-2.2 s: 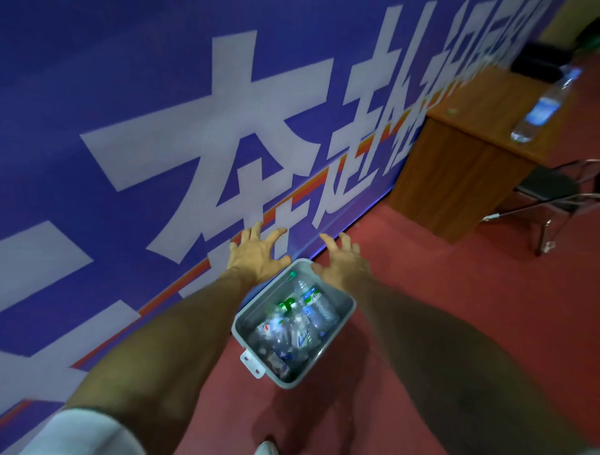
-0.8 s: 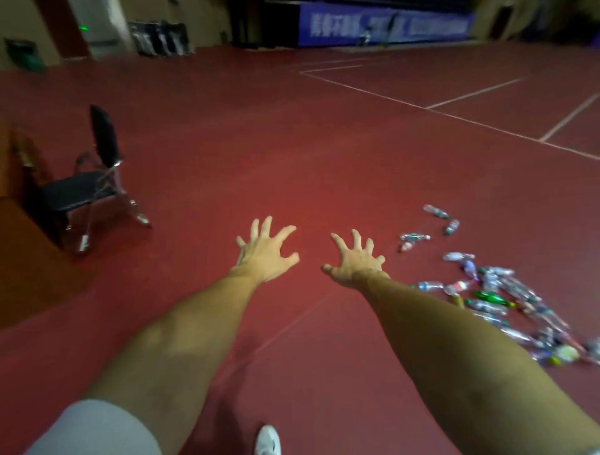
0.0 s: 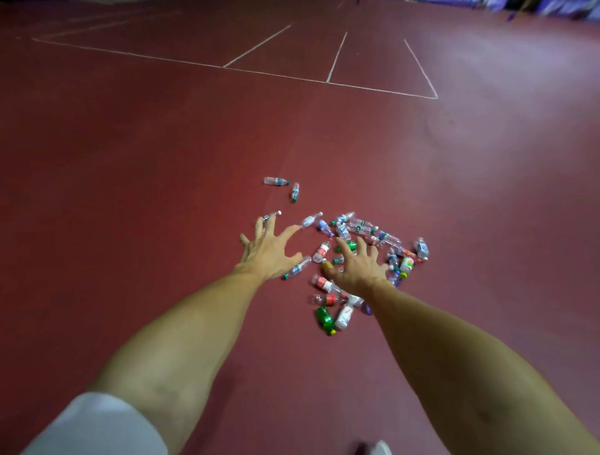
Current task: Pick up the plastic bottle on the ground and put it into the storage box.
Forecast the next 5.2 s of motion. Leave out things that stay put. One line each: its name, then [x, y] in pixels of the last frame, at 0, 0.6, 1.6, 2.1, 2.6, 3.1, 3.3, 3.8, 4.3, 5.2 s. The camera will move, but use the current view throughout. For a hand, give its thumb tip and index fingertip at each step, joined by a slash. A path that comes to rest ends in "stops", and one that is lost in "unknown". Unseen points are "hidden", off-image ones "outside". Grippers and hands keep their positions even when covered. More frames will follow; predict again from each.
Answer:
left hand: [302, 252]/[300, 223] [418, 202]/[411, 181] [394, 185]/[381, 175] [369, 257]/[357, 246] [366, 293]/[355, 284] [370, 297]/[356, 287] [369, 301]/[354, 289] [361, 308]/[344, 297] [349, 313]/[340, 303] [353, 311]/[340, 305]
right hand: [327, 265]/[340, 236] [431, 210]/[432, 189] [400, 189]/[390, 171] [373, 257]/[362, 243] [365, 285]/[355, 273] [368, 288]/[361, 274] [366, 291]/[359, 277] [357, 298]/[348, 285] [356, 303]/[346, 288] [357, 291]/[351, 279]

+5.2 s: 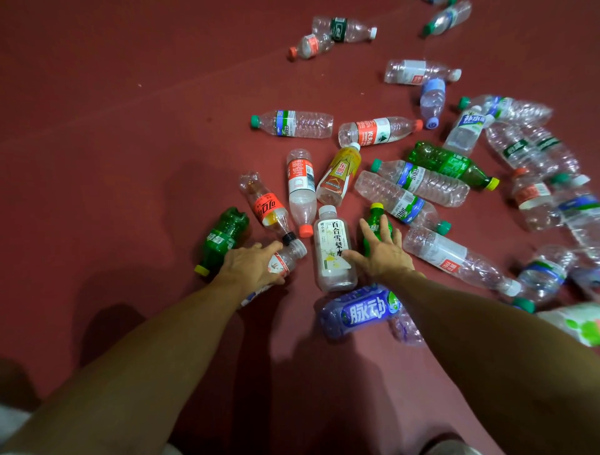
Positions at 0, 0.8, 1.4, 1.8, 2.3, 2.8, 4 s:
clear bottle with illustrated white label and white cap: [270, 271] [276, 258] hidden hidden hidden hidden hidden
small green soda bottle with yellow cap: [377, 231] [384, 207] hidden hidden hidden hidden hidden
left hand: [287, 277]/[279, 241] [293, 261]/[284, 226] unknown
right hand: [342, 251]/[362, 219] [376, 224]/[381, 184] unknown

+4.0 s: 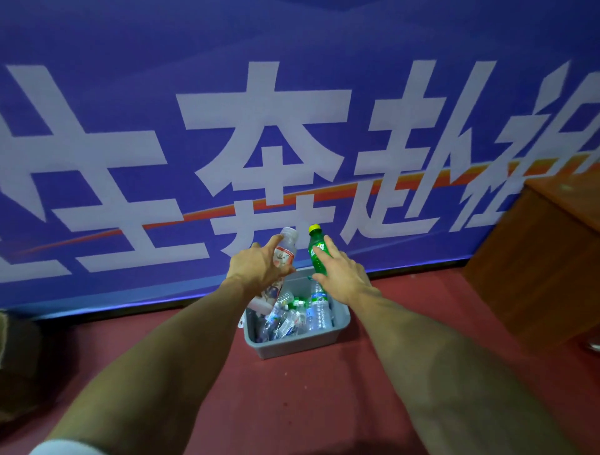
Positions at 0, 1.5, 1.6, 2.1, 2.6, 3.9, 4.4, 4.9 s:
small green soda bottle with yellow cap: [319, 250] [269, 285] [269, 285] hidden hidden hidden hidden hidden
left hand: [296, 262]/[278, 229] [340, 218]/[337, 192] [357, 223]/[357, 196] [467, 375]/[499, 345] unknown
right hand: [314, 272]/[315, 243] [362, 243]/[380, 222] [381, 254]/[403, 230] [503, 451]/[586, 449] unknown

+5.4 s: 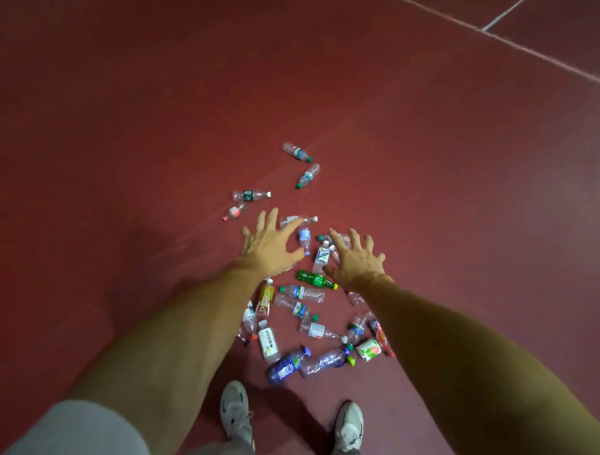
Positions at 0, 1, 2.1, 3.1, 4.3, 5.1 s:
blue-labelled Mizone bottle with blue cap: [288, 365] [288, 365] [286, 353] [242, 294] hidden hidden
clear water bottle with white and red label and white cap: [322, 331] [322, 331] [318, 328] [293, 278] outside hidden
left hand: [302, 252]/[300, 219] [301, 370]/[299, 342] [296, 359]/[290, 336] [251, 304]/[233, 272] unknown
right hand: [322, 266]/[330, 230] [307, 343]/[310, 321] [311, 344]/[308, 319] [282, 287]/[274, 255] unknown

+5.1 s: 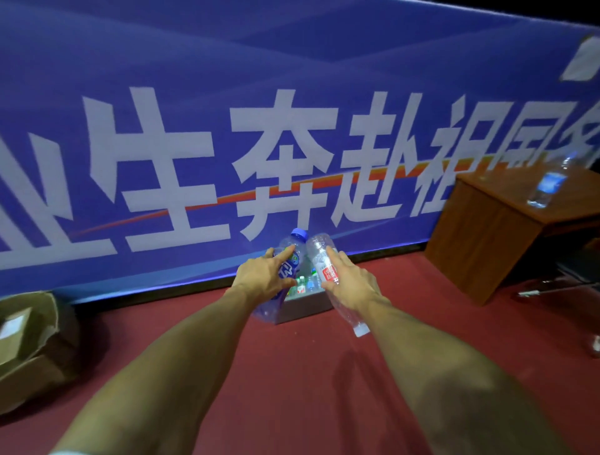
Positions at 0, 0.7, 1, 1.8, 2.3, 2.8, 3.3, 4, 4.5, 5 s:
blue-labelled Mizone bottle with blue cap: [283, 273] [284, 223] [288, 218] [279, 247] [279, 247] hidden hidden hidden hidden hidden
clear water bottle with white and red label and white cap: [334, 281] [316, 226] [310, 218] [293, 250] [293, 250] hidden hidden hidden hidden hidden
left hand: [297, 273]/[292, 239] [295, 203]/[289, 189] [300, 195]/[290, 185] [295, 172]/[295, 161] [334, 177]/[339, 167] [456, 259]/[475, 245] outside unknown
right hand: [322, 276]/[328, 240] [307, 207]/[312, 189] [302, 196]/[310, 182] [310, 179]/[314, 165] [345, 195]/[360, 179] [460, 300]/[505, 285] unknown

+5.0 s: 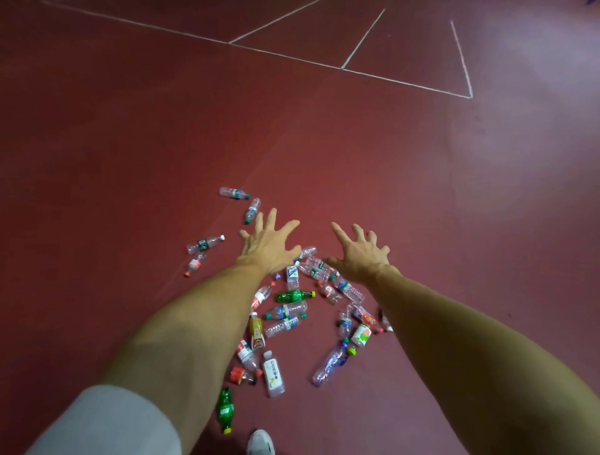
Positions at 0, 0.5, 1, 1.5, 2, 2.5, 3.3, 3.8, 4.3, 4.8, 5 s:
clear bluish bottle with blue cap and peeling label: [330, 364] [330, 364] [330, 364] [330, 364] [321, 350] [319, 356] [319, 357] [319, 356] [320, 359] [325, 332] [325, 315]
fruit-label bottle with wide lime-green cap: [360, 337] [360, 337] [360, 337] [360, 337] [360, 337] [360, 338] [359, 341] [357, 342] [353, 340] [361, 312] [368, 290]
left hand: [301, 243]/[298, 217] [346, 238]/[335, 218] [341, 299]/[331, 283] [345, 358]/[337, 336] [334, 352]/[328, 332] [331, 355]/[327, 339] [331, 356]/[326, 339] [331, 355]/[326, 339] [334, 362]/[328, 339] [341, 328]/[330, 309] [344, 307]/[330, 287]
right hand: [325, 253]/[336, 219] [363, 244]/[361, 216] [353, 305]/[347, 282] [345, 343]/[341, 324] [343, 342]/[340, 323] [345, 343]/[344, 322] [350, 349]/[349, 322] [348, 349]/[348, 322] [348, 348]/[342, 323] [354, 320]/[347, 293] [360, 300]/[350, 269]

